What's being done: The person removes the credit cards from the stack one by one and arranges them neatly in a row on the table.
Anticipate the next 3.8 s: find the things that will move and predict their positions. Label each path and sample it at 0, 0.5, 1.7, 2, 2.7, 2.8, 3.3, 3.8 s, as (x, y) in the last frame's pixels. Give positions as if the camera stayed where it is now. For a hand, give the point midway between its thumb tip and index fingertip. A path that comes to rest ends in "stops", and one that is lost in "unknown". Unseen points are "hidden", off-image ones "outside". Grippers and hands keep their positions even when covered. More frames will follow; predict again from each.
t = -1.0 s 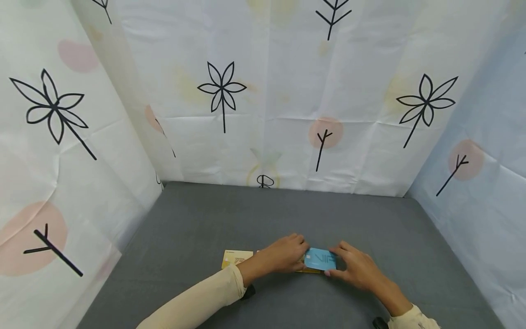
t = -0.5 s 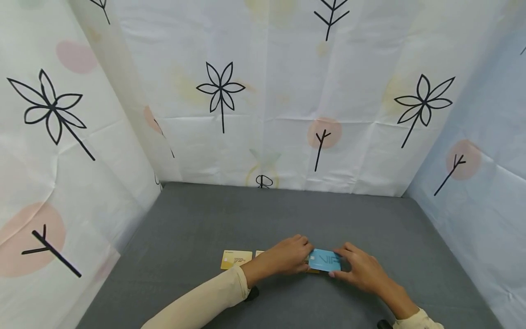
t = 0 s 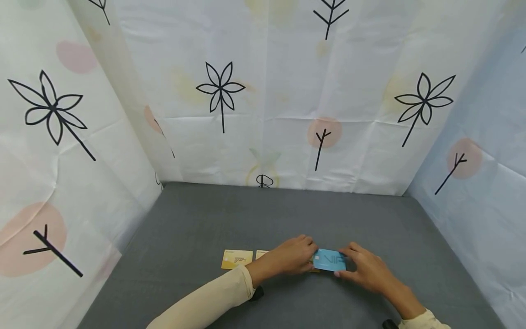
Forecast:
blue VIP card: (330, 260) (334, 261) (342, 261) (342, 262) (343, 264) stops
left hand: (316, 259) (321, 262) (329, 267) stops
right hand: (337, 265) (341, 265) (349, 268) (349, 267) (349, 269) stops

